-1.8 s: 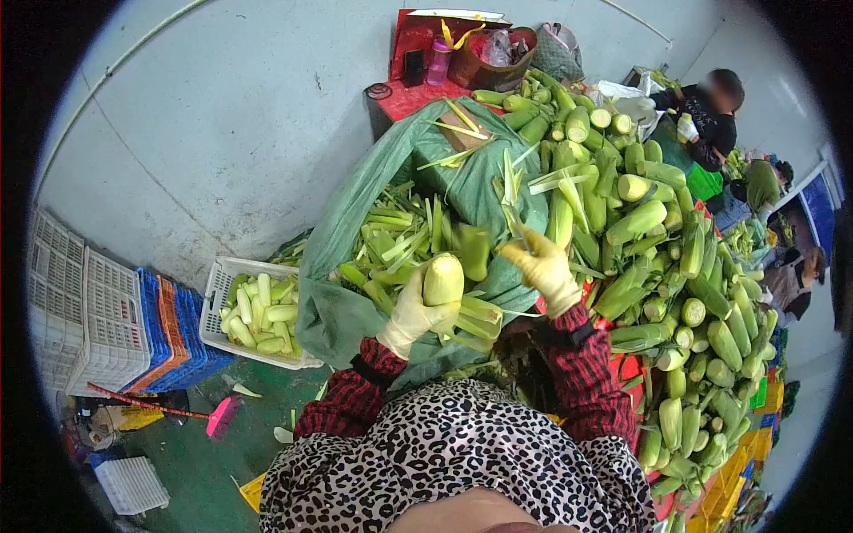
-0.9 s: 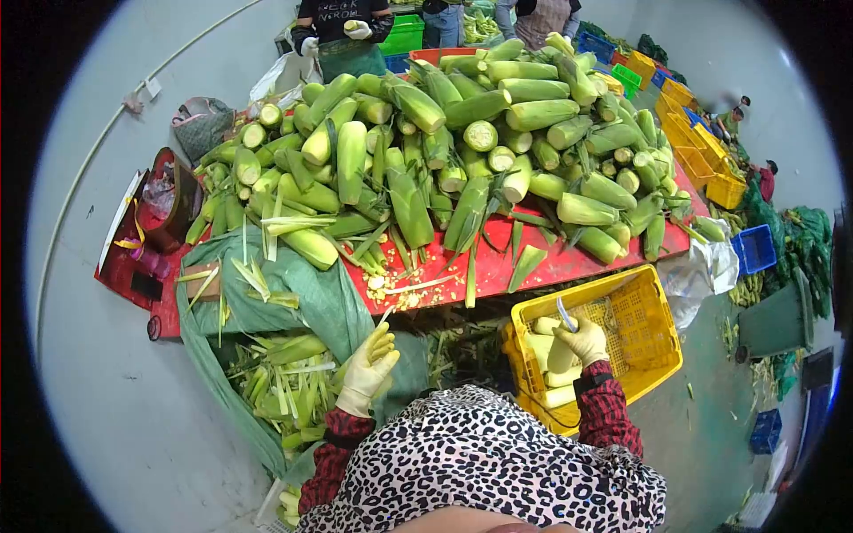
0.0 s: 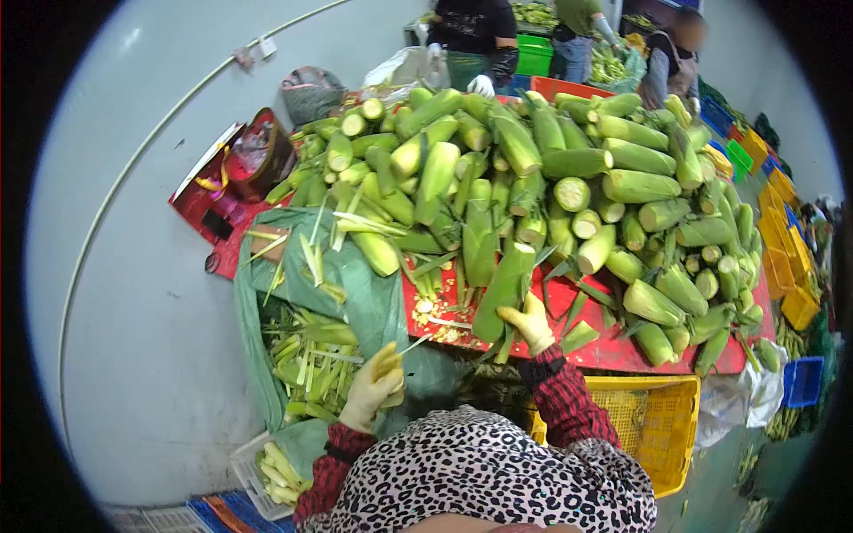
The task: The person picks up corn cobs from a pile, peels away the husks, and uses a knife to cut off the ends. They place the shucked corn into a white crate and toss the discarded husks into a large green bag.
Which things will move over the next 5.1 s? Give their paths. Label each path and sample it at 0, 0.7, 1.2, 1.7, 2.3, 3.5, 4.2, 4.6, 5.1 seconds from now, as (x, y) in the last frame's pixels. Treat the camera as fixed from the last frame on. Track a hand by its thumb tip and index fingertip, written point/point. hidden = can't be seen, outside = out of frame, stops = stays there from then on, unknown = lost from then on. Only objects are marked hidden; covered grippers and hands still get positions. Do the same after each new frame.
small knife: (497, 296) (352, 294) (304, 416) (306, 408) (309, 398) (319, 383) (335, 388) (341, 396) hidden
ear of corn: (504, 290) (328, 373) (298, 399) (311, 394) (314, 403) (308, 367) (320, 384) (323, 391) (321, 371)
left hand: (399, 373)/(393, 348) (299, 376)/(333, 354) (273, 393)/(289, 378) (285, 389)/(302, 374) (289, 394)/(309, 382) (311, 379)/(313, 361) (316, 390)/(309, 370) (302, 391)/(296, 363) (309, 389)/(301, 365)
right hand: (501, 311)/(503, 289) (326, 322)/(323, 323) (315, 408)/(277, 382) (337, 396)/(314, 364) (312, 395)/(298, 388) (319, 415)/(322, 354) (334, 424)/(334, 371) (344, 428)/(338, 379) (330, 376)/(330, 336)

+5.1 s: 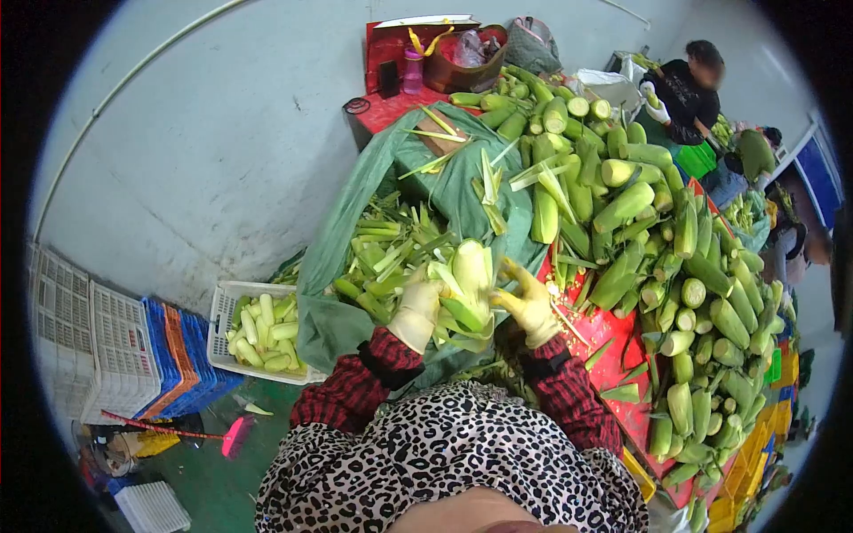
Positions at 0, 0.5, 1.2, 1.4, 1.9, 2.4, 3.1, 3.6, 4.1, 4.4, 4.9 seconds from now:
small knife: hidden hidden hidden hidden (524, 287) (511, 279) (509, 284) (508, 288) (518, 275) (540, 272) (584, 267)
ear of corn: (471, 282) (495, 281) (529, 267) (520, 284) (500, 298) (482, 297) (479, 299) (486, 296) (491, 291) (565, 258) (481, 275)
left hand: (446, 291)/(449, 263) (440, 304)/(455, 270) (479, 256)/(469, 207) (521, 288)/(528, 243) (482, 284)/(491, 267) (471, 286)/(476, 263) (457, 285)/(457, 267) (479, 286)/(482, 267) (466, 283)/(466, 267) (395, 270)/(394, 249) (502, 291)/(489, 253)
right hand: (489, 295)/(504, 260) (528, 245)/(520, 246) (548, 242)/(554, 229) (527, 266)/(534, 242) (494, 312)/(499, 263) (481, 294)/(494, 264) (486, 296)/(493, 266) (482, 306)/(492, 271) (496, 280)/(502, 263) (596, 249)/(583, 250) (560, 268)/(532, 266)

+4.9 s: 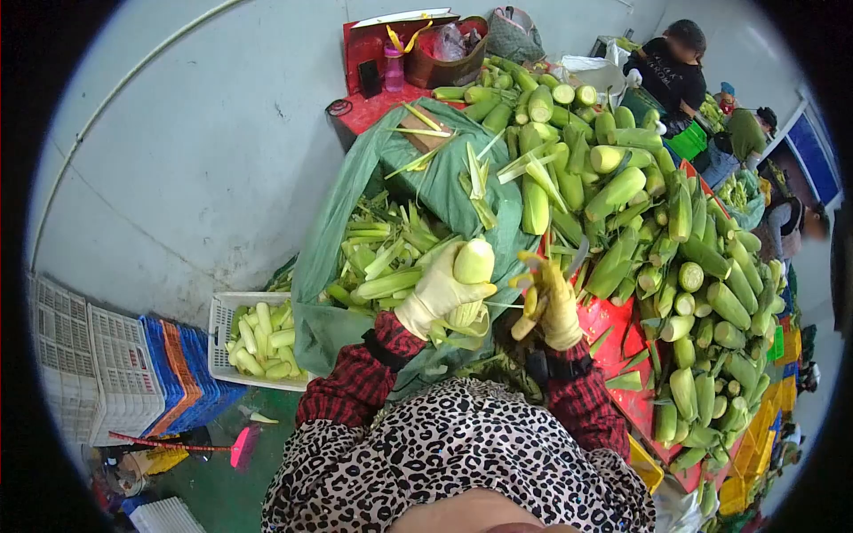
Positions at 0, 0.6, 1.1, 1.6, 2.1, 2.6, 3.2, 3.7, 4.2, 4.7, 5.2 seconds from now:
small knife: (576, 260) (475, 305) (451, 307) (498, 291) (472, 298) (443, 304) (484, 283) hidden hidden hidden hidden
ear of corn: (471, 273) (462, 307) (441, 318) (430, 303) (439, 300) (433, 305) (436, 312) (401, 296) (264, 330) hidden hidden
left hand: (493, 289)/(477, 250) (485, 319)/(480, 289) (464, 327)/(459, 300) (455, 325)/(453, 281) (448, 301)/(452, 264) (452, 322)/(443, 283) (450, 345)/(446, 298) (415, 306)/(403, 271) (280, 321)/(284, 319) (444, 285)/(451, 278) (558, 301)/(561, 296)
right hand: (551, 262)/(522, 261) (491, 308)/(484, 277) (466, 306)/(462, 275) (475, 304)/(464, 293) (457, 329)/(451, 319) (462, 302)/(451, 262) (483, 298)/(484, 289) (499, 308)/(498, 309) (502, 334)/(498, 333) (564, 357)/(560, 354) (678, 390)/(675, 390)

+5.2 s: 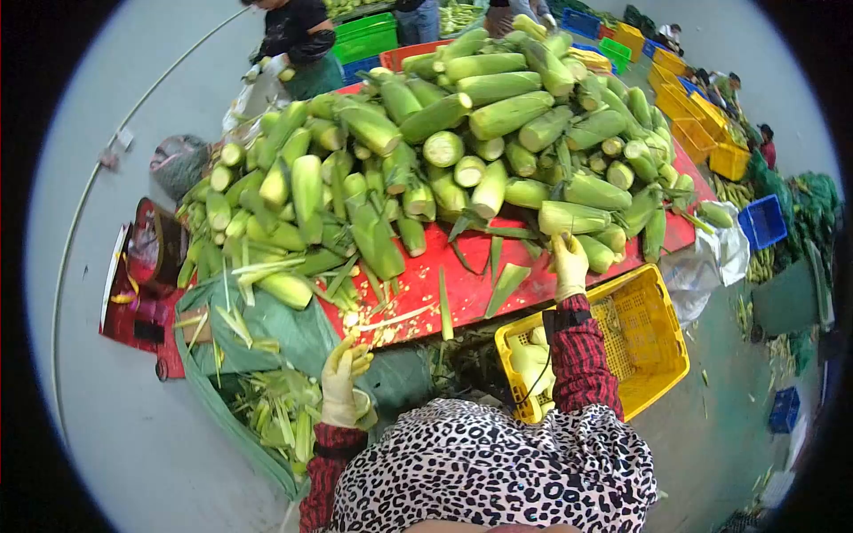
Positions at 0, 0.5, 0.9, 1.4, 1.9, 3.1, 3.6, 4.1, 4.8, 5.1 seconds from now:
small knife: hidden (516, 215) (479, 262) (417, 336) (349, 412) (304, 463) (297, 455) (289, 447) (306, 441) hidden
ear of corn: (489, 189) (489, 189) (488, 187) (437, 259) (334, 384) (320, 452) (296, 478) (284, 427) (298, 422) (295, 431)
left hand: (348, 351)/(351, 337) (362, 349)/(367, 339) (360, 371)/(365, 361) (383, 337)/(367, 309) (294, 386)/(313, 368) (282, 458)/(289, 443) (269, 499)/(272, 469) (277, 443)/(270, 428) (289, 441)/(279, 425) (286, 453)/(276, 432)
right hand: (554, 234)/(557, 233) (500, 208)/(496, 215) (481, 189)/(488, 208) (444, 311)/(443, 278) (360, 389)/(312, 373) (304, 459)/(289, 454) (233, 357)/(245, 367) (300, 470)/(279, 430) (314, 464)/(293, 429) (299, 451)/(287, 434)

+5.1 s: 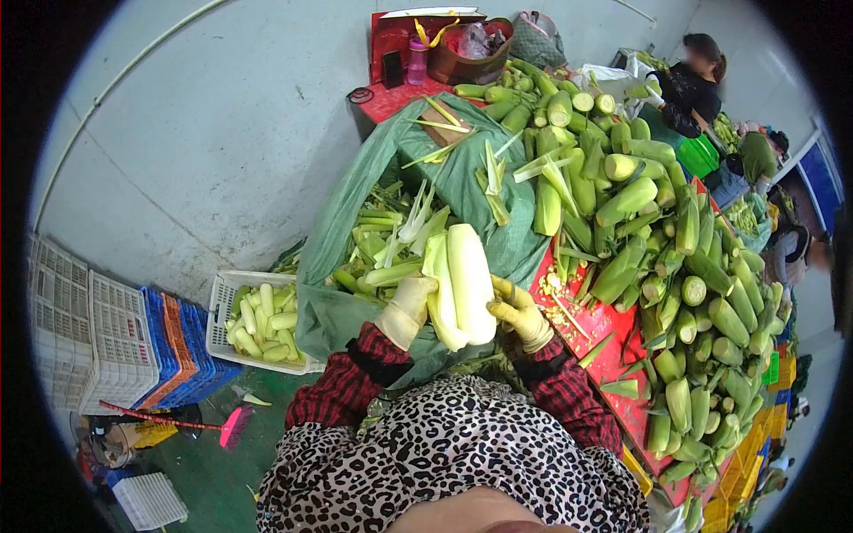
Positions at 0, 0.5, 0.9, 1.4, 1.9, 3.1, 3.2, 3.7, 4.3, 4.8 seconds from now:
small knife: hidden hidden hidden (511, 299) (448, 287) (610, 452) (596, 447) (614, 273) hidden hidden
ear of corn: (469, 282) (534, 291) (557, 316) (497, 295) (441, 296) (580, 452) (566, 458) hidden hidden hidden
ear of corn: (618, 272) (618, 272) (618, 272) (618, 272) (618, 272) (618, 272) (618, 272) (627, 260) (571, 276) (471, 286)
pale cupped corn husk: (441, 293) (421, 273) (404, 250) stops
left hand: (440, 283)/(453, 262) (404, 261)/(414, 250) (522, 314)/(530, 246) (514, 312)/(507, 277) (453, 313)/(445, 278) (521, 342)/(538, 311) (518, 336)/(530, 307) (534, 331)/(534, 302) (550, 251)/(560, 260) (433, 250)/(468, 245)
right hand: (490, 305)/(479, 280) (517, 319)/(525, 286) (530, 343)/(555, 308) (523, 302)/(522, 276) (452, 291)/(452, 264) (601, 448)/(607, 458) (587, 448)/(592, 458) (609, 277)/(640, 281) (597, 293)/(580, 287) (531, 257)/(525, 224)

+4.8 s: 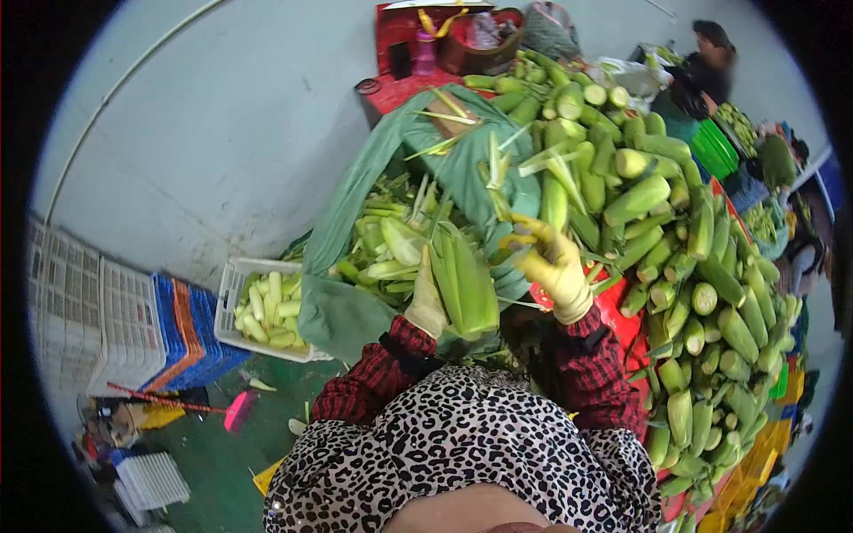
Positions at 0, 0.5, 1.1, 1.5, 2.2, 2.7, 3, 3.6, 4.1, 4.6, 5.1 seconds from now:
small knife: hidden (411, 320) (410, 311) (409, 305) (423, 308) (434, 310) (440, 292) (448, 281) (454, 271) (445, 282) hidden
ear of corn: (465, 282) (413, 279) (395, 287) (405, 283) (424, 292) (421, 290) (421, 301) (411, 272) (447, 255) (445, 253) (445, 269)
left hand: (424, 245)/(461, 240) (379, 255)/(420, 253) (361, 259)/(402, 256) (370, 253)/(401, 249) (396, 256)/(423, 256) (394, 259)/(426, 257) (398, 263)/(435, 263) (364, 251)/(413, 244) (434, 254)/(439, 241) (437, 266)/(435, 260) (419, 275)/(431, 249)
right hand: (516, 257)/(513, 221) (428, 315)/(402, 269) (474, 184)/(486, 176) (428, 300)/(402, 257) (445, 298)/(434, 259) (430, 319)/(425, 272) (446, 284)/(438, 270) (414, 284)/(408, 287) (432, 297)/(457, 250) (431, 304)/(466, 251) (452, 298)/(450, 275)

